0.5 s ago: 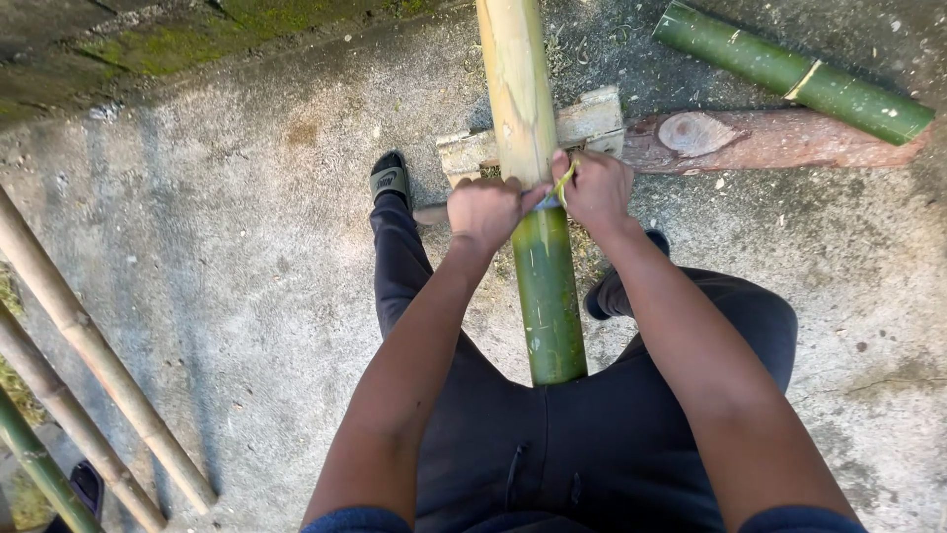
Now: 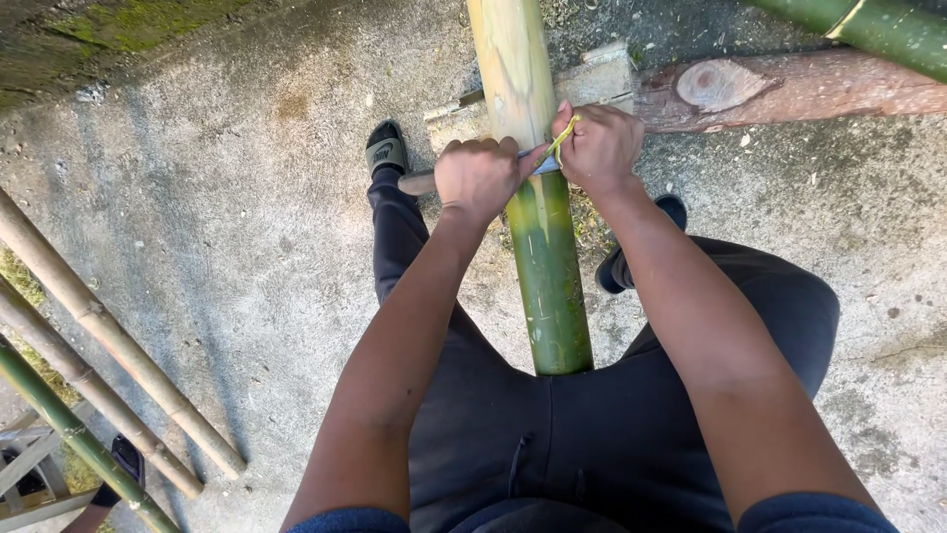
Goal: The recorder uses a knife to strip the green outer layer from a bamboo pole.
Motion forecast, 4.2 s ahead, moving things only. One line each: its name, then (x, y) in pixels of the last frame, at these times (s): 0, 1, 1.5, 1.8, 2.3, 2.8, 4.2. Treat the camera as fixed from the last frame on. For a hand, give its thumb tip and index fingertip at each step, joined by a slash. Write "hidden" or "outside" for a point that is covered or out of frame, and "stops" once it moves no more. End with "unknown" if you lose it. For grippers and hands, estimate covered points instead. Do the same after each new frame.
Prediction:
knife with wooden handle: (511, 169) (517, 235) (523, 293) (526, 355) (497, 195) (493, 186) (509, 334)
left hand: (543, 150)/(503, 165) (548, 225)/(509, 234) (555, 288)/(514, 294) (556, 347)/(517, 357) (518, 169)/(489, 200) (512, 160)/(490, 193) (518, 309)/(503, 337)
right hand: (563, 101)/(574, 137) (569, 180)/(578, 210) (576, 247)/(592, 276) (569, 307)/(582, 326) (554, 142)/(559, 168) (548, 133)/(559, 157) (545, 288)/(565, 311)

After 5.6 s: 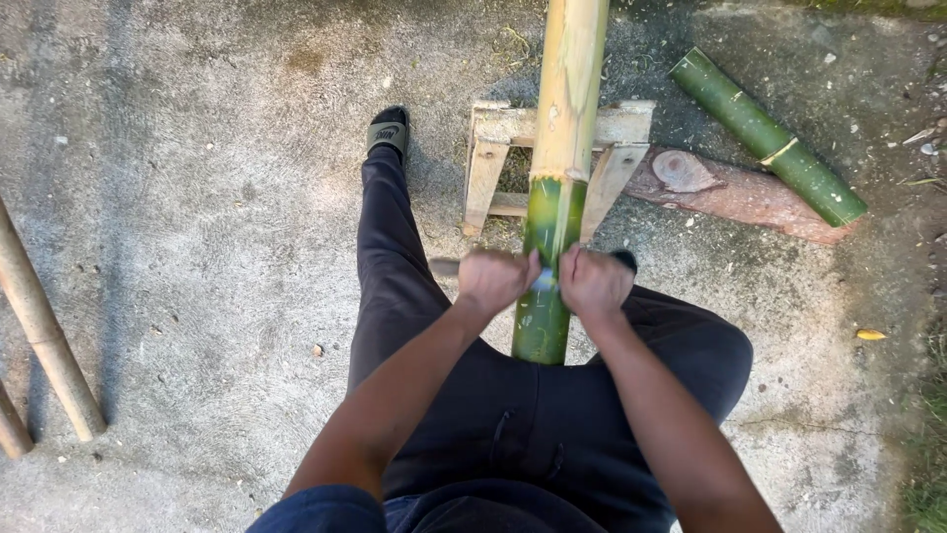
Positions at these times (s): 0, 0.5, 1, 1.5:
knife with wooden handle: (522, 275) (536, 223) (534, 225) (531, 256)
left hand: (537, 255)/(510, 282) (553, 201)/(524, 228) (551, 202)/(527, 227) (545, 233)/(522, 258)
right hand: (573, 244)/(575, 273) (589, 189)/(589, 223) (589, 192)/(589, 217) (583, 223)/(583, 251)

